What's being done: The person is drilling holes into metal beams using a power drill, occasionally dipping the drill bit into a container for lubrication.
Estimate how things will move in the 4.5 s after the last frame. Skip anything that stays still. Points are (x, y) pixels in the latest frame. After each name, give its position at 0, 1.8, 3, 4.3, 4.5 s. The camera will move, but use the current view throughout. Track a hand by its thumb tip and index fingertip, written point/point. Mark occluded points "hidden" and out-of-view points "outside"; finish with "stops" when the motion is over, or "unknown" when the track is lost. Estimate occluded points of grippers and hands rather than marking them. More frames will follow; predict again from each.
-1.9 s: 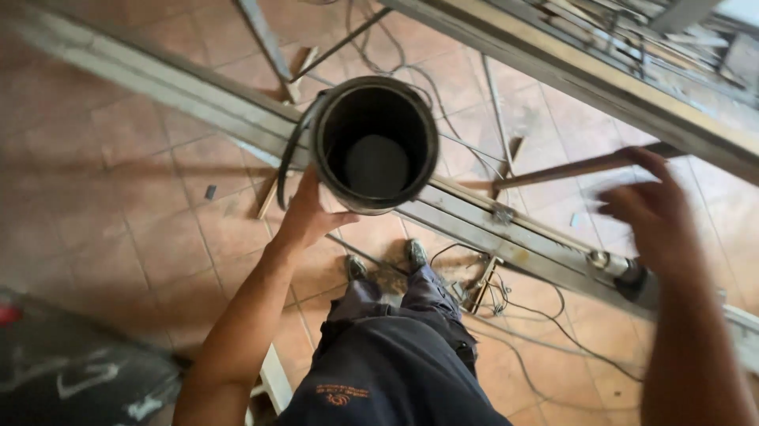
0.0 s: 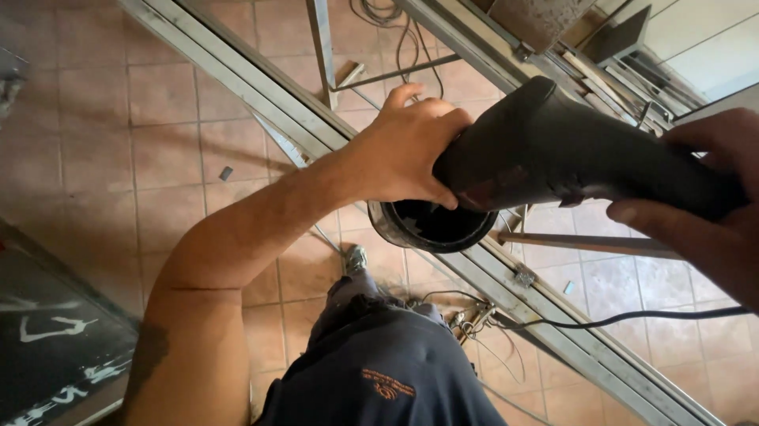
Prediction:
black and red corded power drill: (563, 151) (693, 279) (687, 289) (667, 270) (672, 273)
left hand: (456, 212)/(471, 137) (641, 315)/(680, 269) (693, 332)/(684, 266) (726, 290)/(696, 256) (722, 291)/(695, 260)
right hand: (625, 215)/(668, 144) (758, 338)/(727, 333) (748, 341)/(757, 302) (720, 316)/(678, 251) (715, 317)/(675, 239)

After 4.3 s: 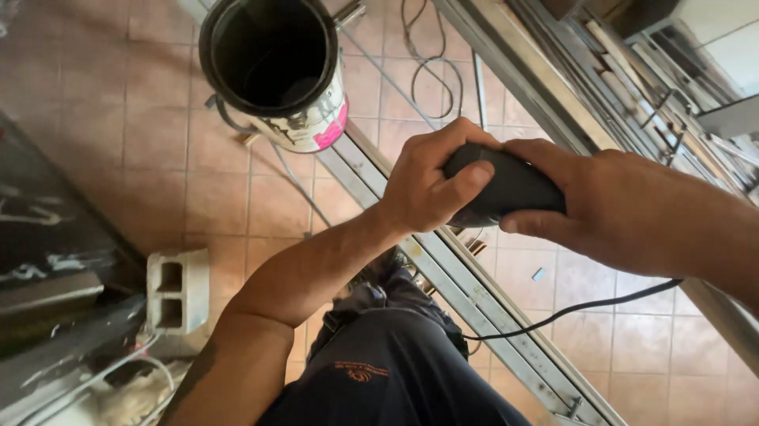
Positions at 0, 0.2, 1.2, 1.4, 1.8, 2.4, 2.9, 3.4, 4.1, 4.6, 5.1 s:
left hand: (484, 169)/(498, 151) (482, 172)/(497, 155) (480, 178)/(497, 159) (479, 178)/(496, 158) (480, 180)/(497, 159) (479, 184)/(495, 162) (478, 189)/(493, 165) stops
right hand: (513, 223)/(505, 158) (510, 226)/(507, 146) (509, 233)/(510, 159) (508, 232)/(508, 155) (510, 234)/(512, 169) (507, 238)/(508, 168) (507, 241)/(507, 162) (507, 242)/(511, 172) (509, 242)/(510, 172) (510, 241)/(507, 167) (509, 243)/(505, 164)

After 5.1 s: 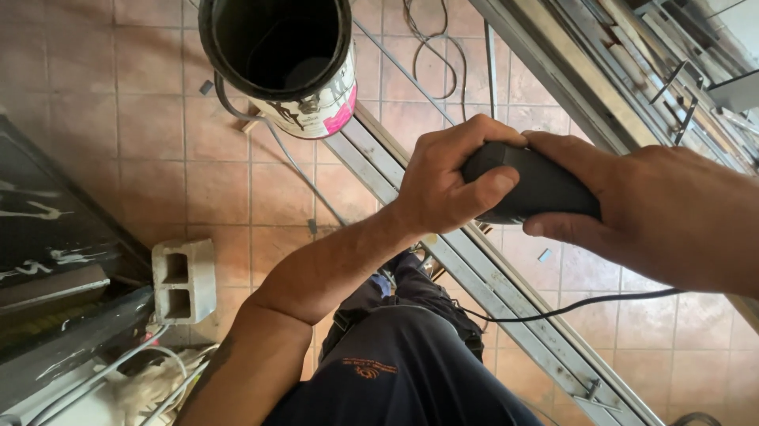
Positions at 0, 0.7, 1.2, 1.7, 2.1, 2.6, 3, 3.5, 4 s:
black and red corded power drill: (529, 183) (529, 187) (529, 185) (522, 184) (522, 182) (521, 180) (588, 187) (705, 51) outside
left hand: (507, 175)/(519, 145) (508, 174)/(518, 144) (508, 172)/(520, 143) (497, 172)/(511, 145) (497, 176)/(510, 146) (500, 168)/(511, 145) (573, 160)/(576, 138) outside outside
right hand: (537, 228)/(528, 144) (537, 227)/(527, 147) (538, 227)/(530, 149) (530, 225)/(523, 151) (529, 228)/(522, 148) (533, 228)/(529, 142) (596, 245)/(589, 117) (636, 172)/outside outside

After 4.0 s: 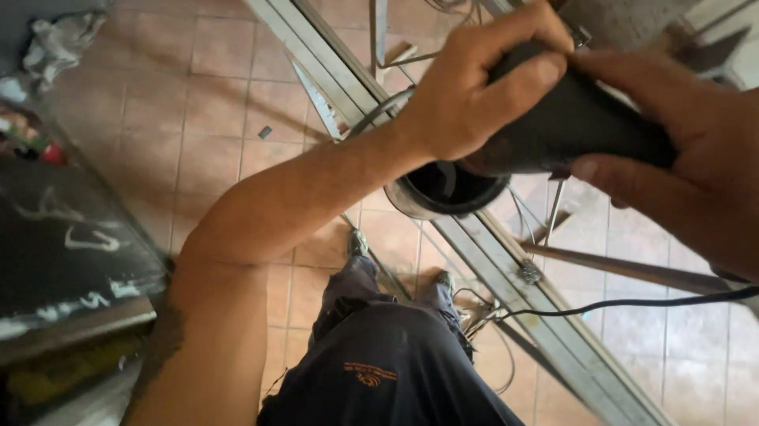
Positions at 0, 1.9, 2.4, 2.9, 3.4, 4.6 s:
black and red corded power drill: (563, 124) hidden (414, 292) (194, 94) outside outside

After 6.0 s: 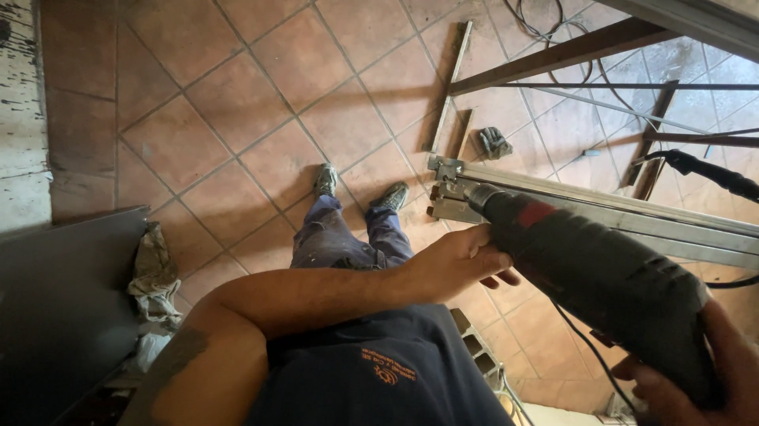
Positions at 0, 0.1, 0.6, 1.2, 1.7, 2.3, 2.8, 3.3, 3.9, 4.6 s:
black and red corded power drill: (587, 270) (585, 268) (637, 225) (605, 223) (609, 217) (566, 203) (577, 230) (571, 257) (552, 258) (558, 247)
left hand: (509, 257)/(521, 248) (505, 254)/(505, 253) (633, 254)/(631, 189) (602, 237)/(603, 185) (597, 234)/(593, 174) (524, 188)/(540, 140) (571, 215)/(573, 190) (617, 230)/(592, 223) (587, 229)/(575, 233) (621, 221)/(588, 231)
right hand: (633, 367)/(666, 291) (634, 363)/(698, 275) (633, 288)/(660, 175) (609, 251)/(618, 168) (613, 239)/(615, 143) (644, 294)/(665, 195) (574, 312)/(648, 234) (549, 303)/(598, 240) (519, 287)/(558, 276) (514, 274)/(578, 252)

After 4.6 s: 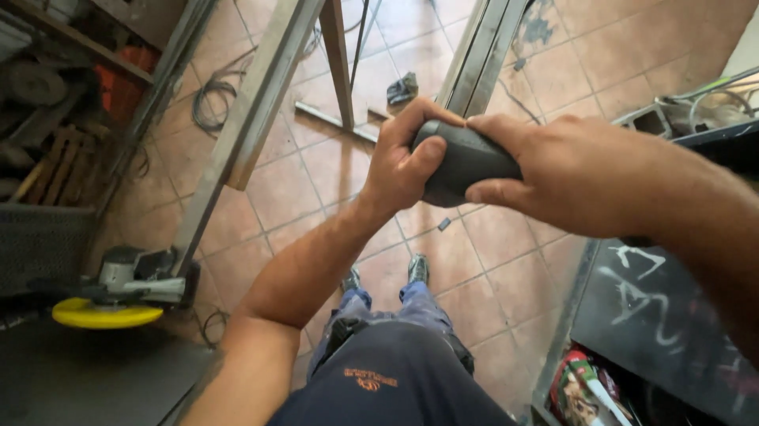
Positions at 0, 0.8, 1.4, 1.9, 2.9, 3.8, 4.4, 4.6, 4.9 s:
right hand: (475, 202)/(477, 132) (474, 200)/(473, 134) (475, 195)/(477, 139) (478, 198)/(476, 132) (478, 196)/(478, 133) (478, 193)/(472, 124) (474, 195)/(466, 127) (468, 187)/(469, 124) (465, 190)/(474, 129)

